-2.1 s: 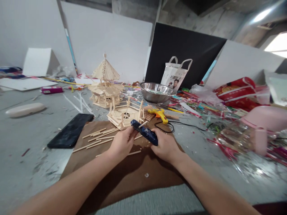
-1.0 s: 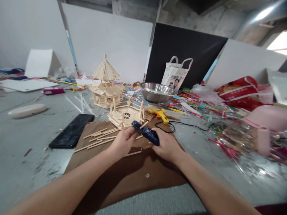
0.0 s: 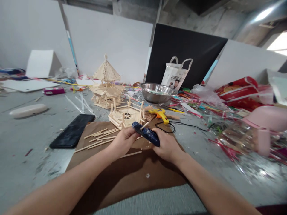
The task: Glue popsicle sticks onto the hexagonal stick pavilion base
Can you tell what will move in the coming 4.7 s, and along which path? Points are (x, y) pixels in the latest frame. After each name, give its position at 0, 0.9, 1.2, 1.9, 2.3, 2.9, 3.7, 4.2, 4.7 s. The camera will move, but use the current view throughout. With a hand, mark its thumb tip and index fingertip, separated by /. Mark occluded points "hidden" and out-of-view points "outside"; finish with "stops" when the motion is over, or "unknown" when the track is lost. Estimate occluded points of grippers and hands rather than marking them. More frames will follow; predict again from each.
blue-handled cutting pliers: (147, 133) (148, 133) (155, 129) (161, 139) stops
short wooden stick: (139, 130) (140, 130) (139, 130) (132, 132) (140, 138) (140, 138) (141, 136) (141, 137) (143, 140)
left hand: (141, 133)/(142, 138) (143, 133)/(142, 139) (139, 135)/(139, 143) (139, 139)/(136, 142) (139, 145)/(139, 148) (142, 146)/(140, 150) (138, 138)/(136, 142) (139, 140)/(137, 143) (141, 144)/(139, 149)
right hand: (154, 144)/(150, 132) (155, 145)/(150, 131) (160, 139)/(156, 125) (149, 139)/(145, 134) (145, 144)/(145, 147) (146, 144)/(149, 151) (150, 138)/(147, 133) (150, 135)/(148, 136) (156, 128)/(154, 127)

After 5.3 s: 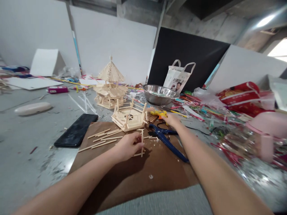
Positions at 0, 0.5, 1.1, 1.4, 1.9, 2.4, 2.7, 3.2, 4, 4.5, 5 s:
yellow hot glue gun: (160, 114) (174, 108) (168, 126) (169, 125) (167, 127) stops
short wooden stick: (142, 143) (141, 140) (140, 138) (140, 139) (140, 139) (139, 139) (139, 139) (139, 140) (138, 140) stops
left hand: (145, 143)/(142, 145) (143, 139)/(142, 141) (144, 136)/(142, 141) (144, 137)/(141, 141) (144, 136)/(141, 142) (144, 137)/(141, 140) (144, 137)/(139, 140) (145, 137)/(139, 140) (144, 138)/(136, 141) stops
right hand: (162, 116)/(164, 117) (169, 115)/(169, 114) (163, 132)/(162, 133) (163, 131)/(164, 134) (161, 133)/(161, 133) (161, 132)/(161, 133) (162, 132)/(160, 128) (161, 133)/(160, 130) stops

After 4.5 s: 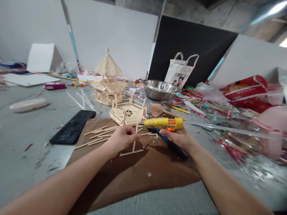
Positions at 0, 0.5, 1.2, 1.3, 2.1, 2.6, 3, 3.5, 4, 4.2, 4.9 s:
short wooden stick: (135, 137) (135, 138) (137, 137) (137, 136) (138, 134) (131, 124) stops
left hand: (143, 135)/(134, 137) (142, 137)/(134, 138) (142, 136)/(135, 138) (142, 136)/(136, 138) (141, 132)/(137, 138) (132, 120)/(128, 125) (132, 121)/(129, 125) (132, 120)/(131, 124) (132, 121)/(133, 122) stops
right hand: (159, 131)/(158, 128) (160, 130)/(158, 127) (160, 130)/(162, 129) (160, 129)/(163, 130) (161, 128)/(163, 130) (161, 132)/(165, 135) (160, 134)/(162, 135) (160, 135)/(160, 132) stops

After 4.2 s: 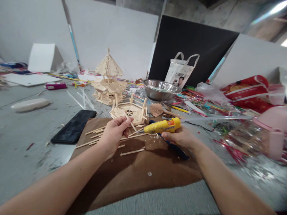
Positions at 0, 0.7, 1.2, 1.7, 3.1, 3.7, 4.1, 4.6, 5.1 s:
left hand: (133, 120)/(134, 120) (134, 120)/(133, 121) (132, 119)/(128, 124) (132, 119)/(127, 125) stops

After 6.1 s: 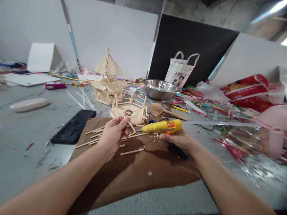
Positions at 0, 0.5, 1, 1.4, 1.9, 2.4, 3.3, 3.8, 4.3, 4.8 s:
yellow hot glue gun: (164, 127) (164, 126) (179, 111) (172, 107) (162, 108) (167, 110) stops
short wooden stick: (129, 123) (129, 122) (131, 122) (136, 125) (137, 126) (138, 132) (137, 127) (134, 123) stops
left hand: (132, 118)/(130, 122) (132, 118)/(131, 119) (132, 118)/(130, 122) (136, 123)/(133, 127) (137, 124)/(136, 129) (141, 129)/(139, 134) (116, 109)/(119, 115) (118, 112)/(119, 120) (119, 114)/(120, 121) (123, 120)/(125, 116)
right hand: (159, 137)/(155, 129) (159, 136)/(156, 130) (174, 115)/(172, 120) (168, 106)/(170, 109) (161, 107)/(162, 108) (140, 135)/(139, 139) (137, 127)/(135, 129) (135, 122)/(136, 123) stops

